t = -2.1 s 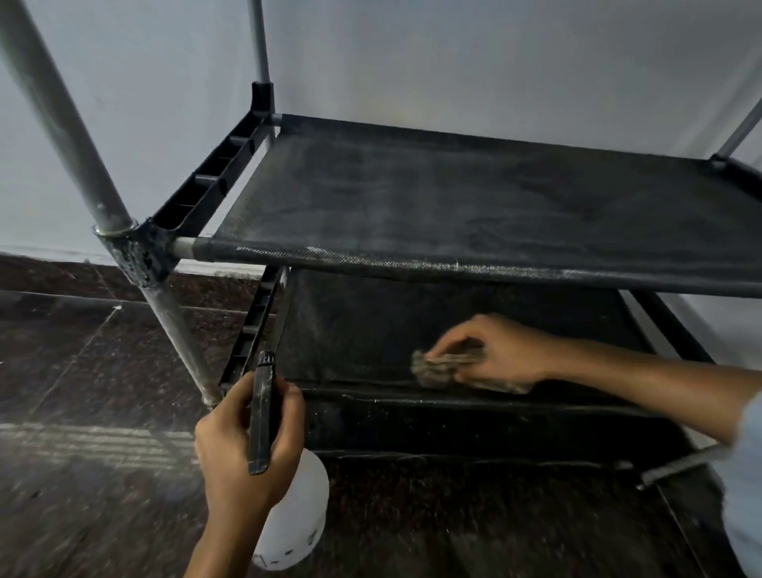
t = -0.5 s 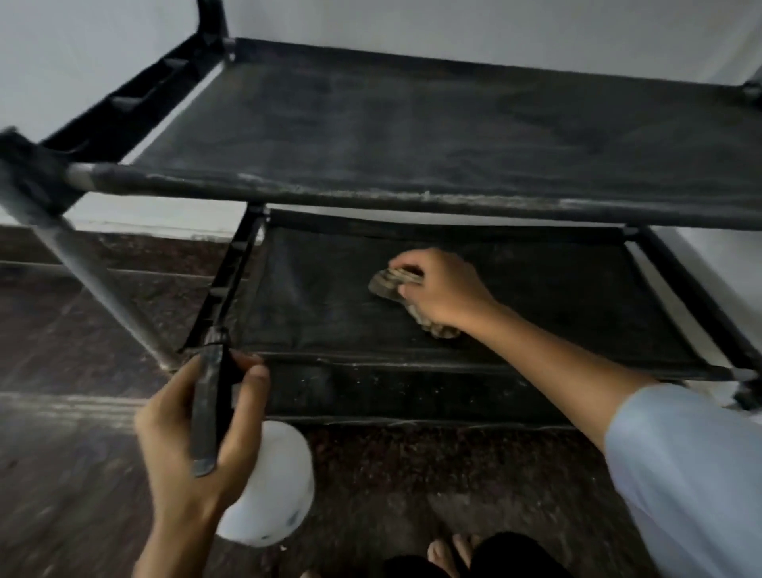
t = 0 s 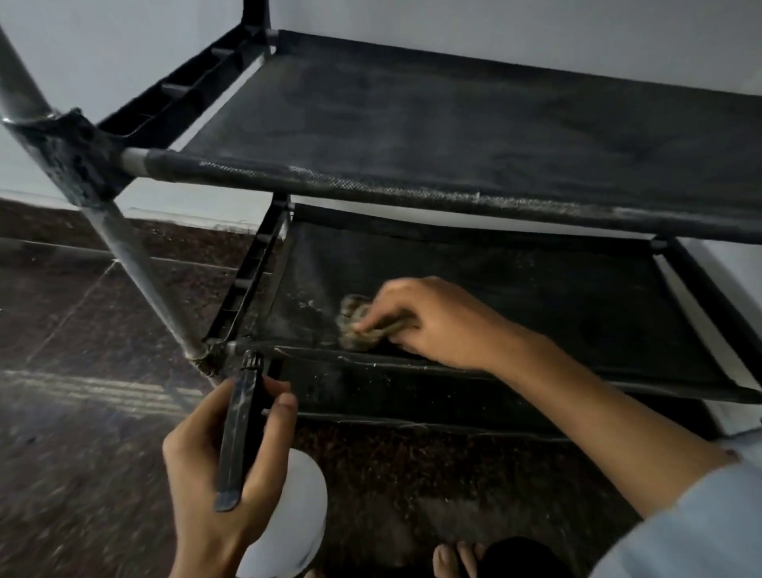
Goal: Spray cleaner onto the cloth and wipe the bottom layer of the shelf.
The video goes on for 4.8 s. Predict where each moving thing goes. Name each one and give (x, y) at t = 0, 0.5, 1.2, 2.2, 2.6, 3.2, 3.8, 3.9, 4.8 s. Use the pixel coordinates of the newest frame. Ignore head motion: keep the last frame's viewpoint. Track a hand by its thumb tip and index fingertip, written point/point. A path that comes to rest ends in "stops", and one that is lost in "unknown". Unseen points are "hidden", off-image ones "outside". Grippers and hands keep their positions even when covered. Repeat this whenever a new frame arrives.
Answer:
white spray bottle with black trigger: hidden (453, 445) (493, 435) (488, 433) (484, 433) (478, 433) (476, 425) (477, 426) (405, 455)
beige checked cloth: (367, 324) (598, 313) (608, 279) (583, 259) (520, 325) (624, 283) (504, 332) (538, 341) (530, 335)
right hand: (392, 336)/(350, 324) (597, 321)/(590, 293) (618, 282)/(617, 279) (600, 262)/(600, 255) (533, 340)/(510, 299) (645, 296)/(629, 273) (508, 338)/(474, 319) (562, 344)/(529, 323) (531, 346)/(519, 317)

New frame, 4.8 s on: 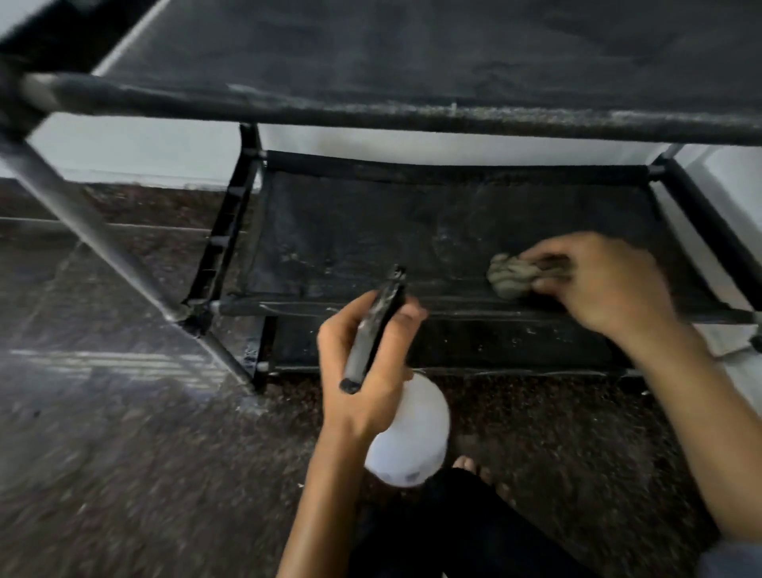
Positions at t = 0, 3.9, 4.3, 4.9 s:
white spray bottle with black trigger: (398, 403) outside stops
beige checked cloth: (522, 274) (321, 432) (325, 432) (331, 432)
left hand: (410, 303)/(425, 320) (249, 484)/(253, 471) unknown
right hand: (522, 285)/(509, 256) (300, 433)/(317, 383) unknown

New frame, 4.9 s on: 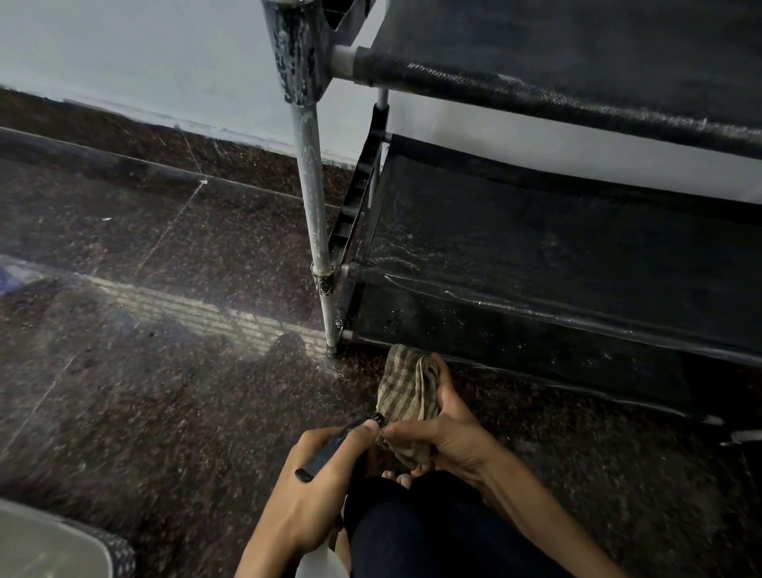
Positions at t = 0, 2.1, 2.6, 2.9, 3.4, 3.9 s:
white spray bottle with black trigger: (326, 501) hidden hidden hidden (476, 422) (583, 437)
beige checked cloth: (407, 399) (467, 340) (363, 321) (564, 356) (458, 337) (641, 356)
right hand: (381, 443)/(420, 351) (493, 345)/(466, 327) (387, 326)/(366, 306) (592, 370)/(568, 349) (483, 342)/(456, 323) (664, 371)/(657, 356)

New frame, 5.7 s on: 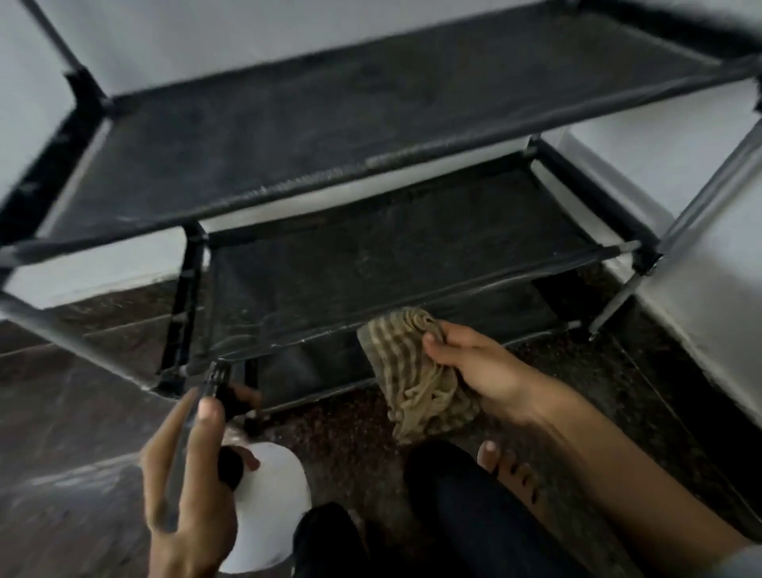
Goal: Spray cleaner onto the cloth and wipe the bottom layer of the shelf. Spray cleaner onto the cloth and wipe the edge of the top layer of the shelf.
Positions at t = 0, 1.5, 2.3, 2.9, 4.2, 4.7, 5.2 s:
beige checked cloth: (412, 373) hidden hidden hidden hidden outside hidden

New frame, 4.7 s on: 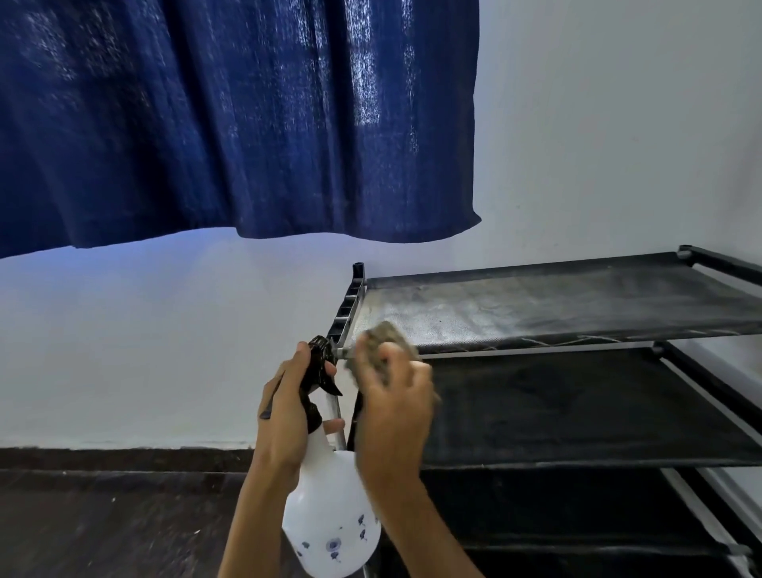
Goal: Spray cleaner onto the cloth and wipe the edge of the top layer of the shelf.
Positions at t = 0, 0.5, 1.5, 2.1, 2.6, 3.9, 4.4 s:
white spray bottle with black trigger: (326, 483) (326, 483) (353, 479) (452, 500) (530, 487) (658, 473) (649, 465)
beige checked cloth: (383, 348) (429, 354) (524, 363) (630, 340) (565, 361) outside outside
left hand: (302, 343)/(337, 363) (298, 346)/(333, 368) (341, 345)/(328, 348) (448, 358)/(467, 378) (519, 357)/(550, 376) (643, 348)/(655, 334) (635, 351)/(676, 358)
right hand: (354, 383)/(360, 338) (410, 372)/(409, 345) (506, 383)/(537, 352) (621, 357)/(636, 310) (579, 381)/(574, 343) outside outside

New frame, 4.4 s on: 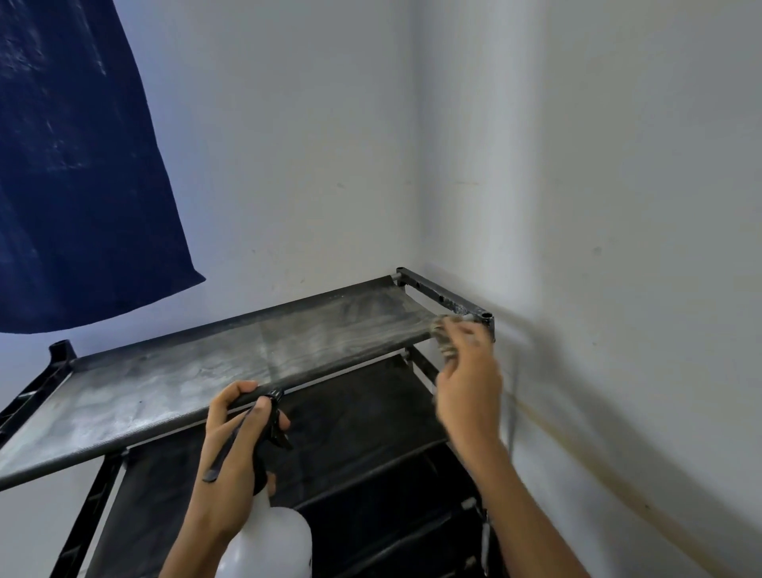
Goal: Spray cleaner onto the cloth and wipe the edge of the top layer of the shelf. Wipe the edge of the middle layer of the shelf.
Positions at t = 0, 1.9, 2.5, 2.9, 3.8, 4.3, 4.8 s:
white spray bottle with black trigger: (264, 522) outside outside outside outside outside outside
beige checked cloth: (450, 335) (222, 471) (197, 490) (184, 515) outside outside outside
left hand: (269, 403)/(295, 403) (59, 534)/outside outside outside outside outside outside
right hand: (452, 356)/(446, 315) (233, 415)/(238, 402) (202, 437)/(199, 412) (180, 493)/(165, 480) outside outside outside

